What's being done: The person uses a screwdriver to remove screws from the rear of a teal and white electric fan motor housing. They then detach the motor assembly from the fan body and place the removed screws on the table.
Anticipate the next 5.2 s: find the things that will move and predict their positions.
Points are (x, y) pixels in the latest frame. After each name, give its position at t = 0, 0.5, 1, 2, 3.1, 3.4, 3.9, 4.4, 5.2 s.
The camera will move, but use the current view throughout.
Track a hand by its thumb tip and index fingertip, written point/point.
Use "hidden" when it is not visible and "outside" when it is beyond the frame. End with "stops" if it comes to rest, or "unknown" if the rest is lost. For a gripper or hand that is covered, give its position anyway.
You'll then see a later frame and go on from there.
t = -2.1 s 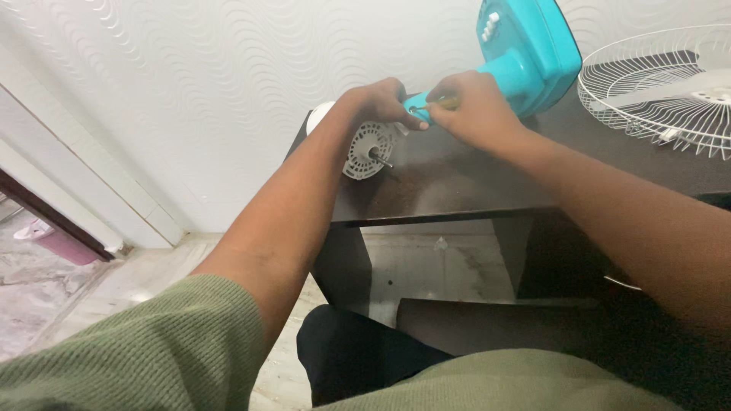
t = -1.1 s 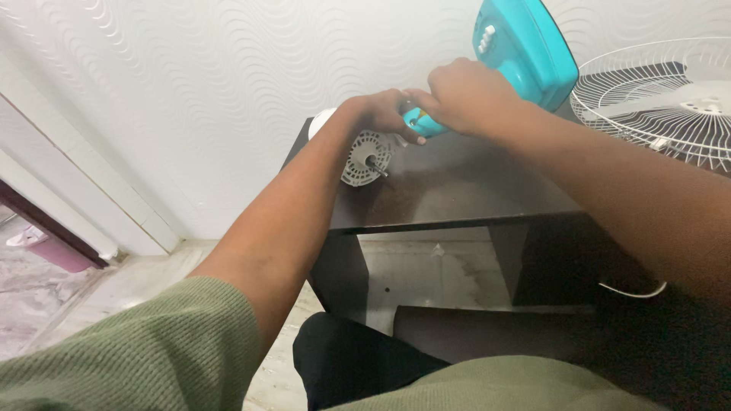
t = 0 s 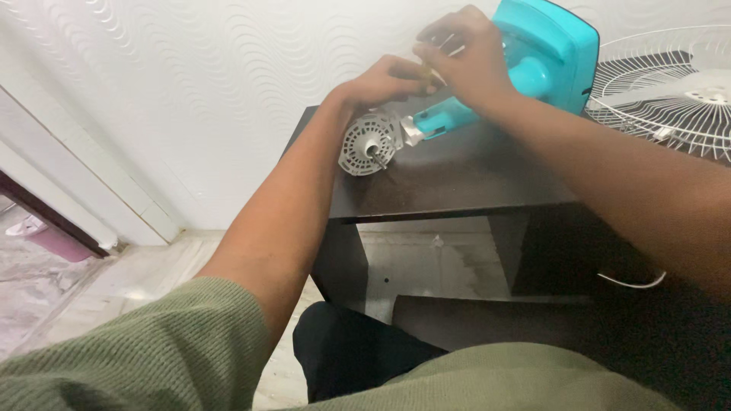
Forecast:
yellow-handled screwdriver: (428, 78) (418, 84) (418, 75) (421, 74) (422, 84) (421, 83) (424, 69) (420, 65) (404, 49)
left hand: (428, 92)/(429, 87) (429, 103)/(433, 80) (427, 87)/(428, 76) (411, 45)/(424, 34) (436, 60)/(410, 54) (437, 63)/(419, 55) (431, 75)/(419, 70) (434, 76)/(417, 71) (417, 51)/(408, 57)
right hand: (419, 49)/(421, 34) (411, 56)/(413, 41) (411, 50)/(410, 33) (421, 46)/(419, 39) (402, 39)/(422, 42) (417, 55)/(435, 44) (420, 47)/(428, 41) (418, 48)/(419, 32) (458, 57)/(449, 45)

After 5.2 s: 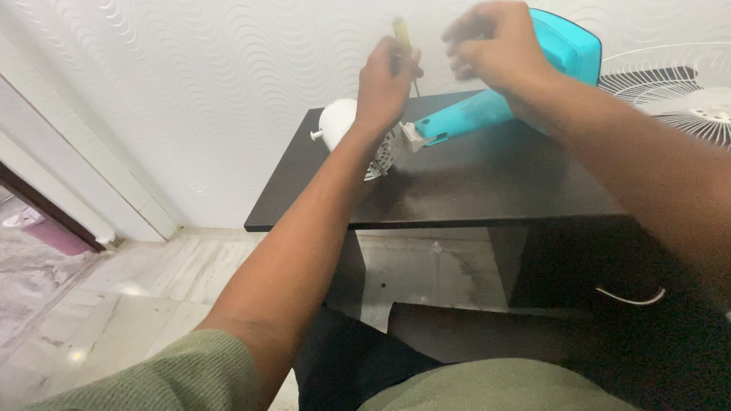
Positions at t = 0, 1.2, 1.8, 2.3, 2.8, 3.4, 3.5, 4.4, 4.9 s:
yellow-handled screwdriver: (405, 51) (419, 73) (426, 68) (426, 77) (426, 77) (421, 75) (419, 74) (422, 78) (425, 77)
left hand: (418, 54)/(410, 59) (422, 78)/(403, 98) (430, 77)/(428, 77) (424, 82)/(429, 69) (428, 84)/(431, 71) (428, 93)/(429, 86) (429, 89)/(427, 83) (428, 94)/(432, 75) (431, 96)/(430, 86)
right hand: (460, 60)/(451, 48) (444, 143)/(423, 136) (452, 91)/(448, 94) (411, 58)/(417, 49) (418, 56)/(421, 48) (414, 57)/(418, 44) (417, 53)/(415, 39) (418, 58)/(414, 42) (424, 60)/(409, 37)

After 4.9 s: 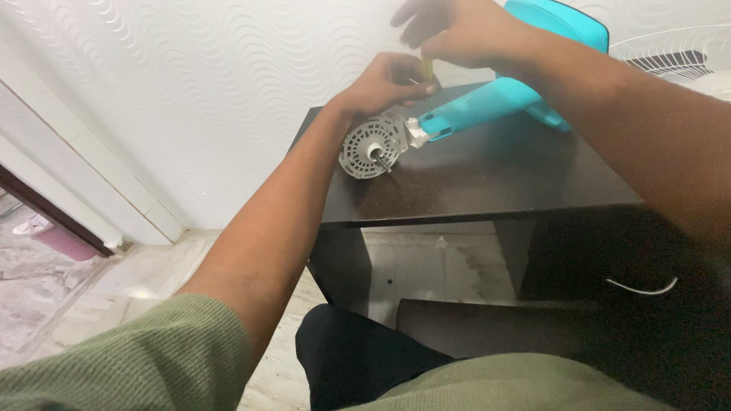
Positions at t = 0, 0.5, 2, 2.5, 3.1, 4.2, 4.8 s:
small metal screw: hidden hidden hidden (437, 166) (437, 166) (669, 65) hidden
right hand: (427, 55)/(412, 31) (416, 56)/(422, 38) (420, 51)/(424, 39) (417, 49)/(436, 32) (443, 182)/(443, 157) (675, 66)/(670, 67) (671, 125)/(668, 119)

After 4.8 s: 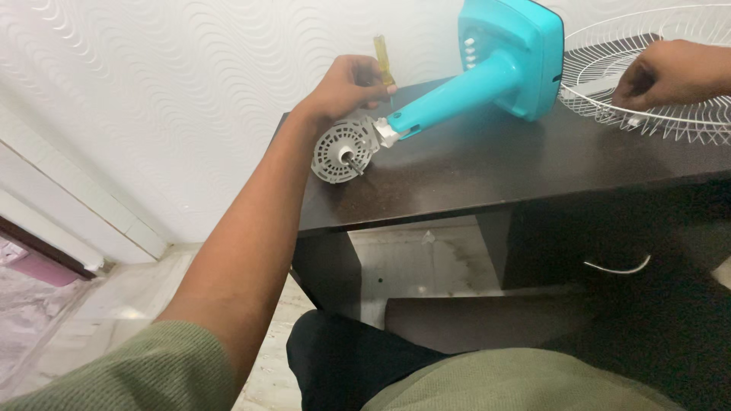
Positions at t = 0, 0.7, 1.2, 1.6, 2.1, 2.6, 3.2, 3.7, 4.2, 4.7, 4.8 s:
yellow-handled screwdriver: (385, 71) (367, 53) (390, 60) (400, 75) (400, 82) (400, 85) (399, 83) (393, 71) (435, 57) (473, 122) (476, 134)
long metal bolt: hidden hidden hidden hidden hidden hidden (399, 115) (399, 115) (506, 96) (640, 73) (662, 74)
left hand: (394, 91)/(388, 84) (374, 74)/(378, 69) (387, 81)/(388, 88) (401, 94)/(396, 97) (399, 110)/(395, 107) (393, 115)/(391, 109) (395, 106)/(384, 103) (394, 98)/(383, 93) (441, 87)/(426, 89) (481, 128)/(461, 136) (485, 139)/(463, 146)
right hand: (631, 107)/(628, 101) (483, 122)/(472, 133) (424, 135)/(414, 140) (421, 132)/(411, 134) (426, 127)/(420, 129) (418, 125)/(420, 132) (417, 126)/(421, 134) (418, 138)/(418, 146) (441, 109)/(435, 104) (652, 79)/(660, 73) (675, 75)/(678, 72)

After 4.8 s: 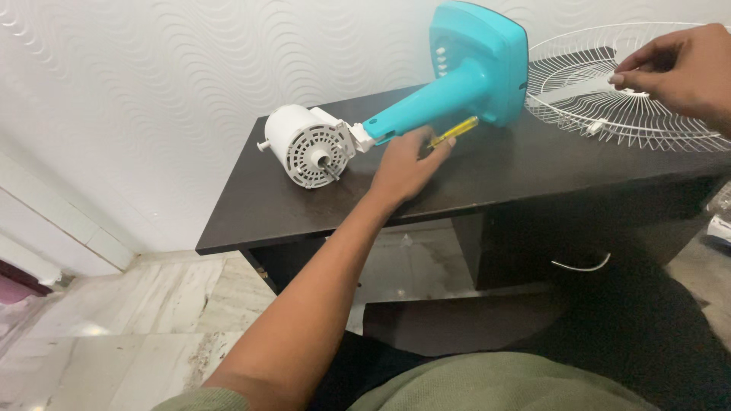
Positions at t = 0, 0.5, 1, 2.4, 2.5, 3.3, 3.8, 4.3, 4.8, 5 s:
yellow-handled screwdriver: (445, 136) (459, 151) (459, 154) (451, 144) (452, 136) (552, 40) (534, 45) (518, 112) (499, 117) (493, 115)
teal fan base and stand: (464, 83) (464, 83) (464, 83) (464, 83) (464, 83) (468, 84) (467, 84) (460, 86) (453, 85) (449, 86)
white fan motor: (306, 145) (306, 145) (306, 145) (306, 145) (306, 145) (320, 154) (315, 148) stops
white plastic neck bracket: (361, 137) (361, 137) (361, 137) (361, 137) (361, 137) (365, 135) (357, 131) (346, 124) (352, 130) (356, 141)
long metal bolt: (610, 79) (596, 96) hidden hidden hidden hidden hidden hidden hidden hidden
left hand: (454, 140)/(433, 148) (466, 156)/(444, 158) (467, 160)/(447, 159) (445, 161)/(435, 132) (429, 145)/(422, 114) (353, 146)/(338, 120) (337, 138)/(327, 115) (329, 134)/(317, 117) (343, 137)/(331, 108) (355, 149)/(344, 124)
right hand: (620, 80)/(623, 77) (605, 101)/(613, 91) (604, 101)/(605, 91) (462, 151)/(463, 143) (466, 145)/(468, 135) (520, 46)/(533, 37) (508, 60)/(523, 45) (502, 125)/(523, 94) (487, 131)/(505, 97) (484, 126)/(504, 94)

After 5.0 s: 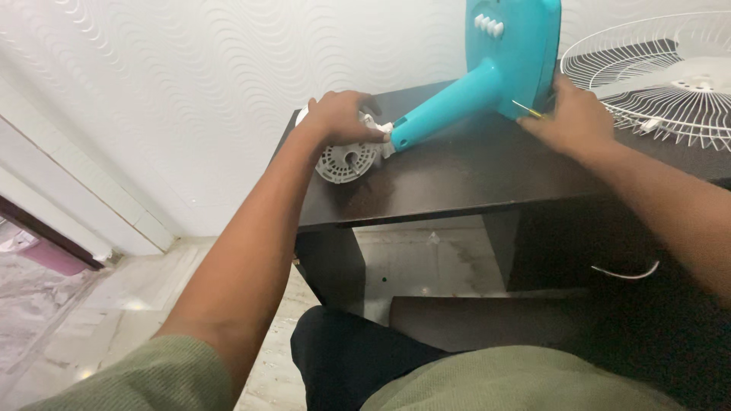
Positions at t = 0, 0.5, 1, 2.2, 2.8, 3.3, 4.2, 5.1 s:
yellow-handled screwdriver: (533, 113) (544, 98) (554, 98) (538, 55) (409, 113) (453, 83) outside (554, 56)
teal fan base and stand: (487, 82) (486, 81) (503, 82) (495, 85) (500, 81) (500, 81) (500, 81) (493, 85)
white plastic neck bracket: (385, 138) (386, 134) (388, 132) (389, 130) (380, 128) (416, 100) (677, 94) (680, 93)
left hand: (383, 145)/(373, 119) (388, 153)/(378, 123) (381, 146)/(367, 123) (375, 151)/(369, 122) (367, 146)/(363, 118) (368, 143)/(364, 119) (377, 149)/(373, 124) (378, 149)/(380, 123)
right hand: (523, 125)/(548, 91) (519, 114)/(549, 91) (531, 111)/(555, 99) (511, 51)/(541, 21) (396, 128)/(402, 112) (433, 95)/(437, 91) (696, 82)/(706, 79) (520, 83)/(557, 40)

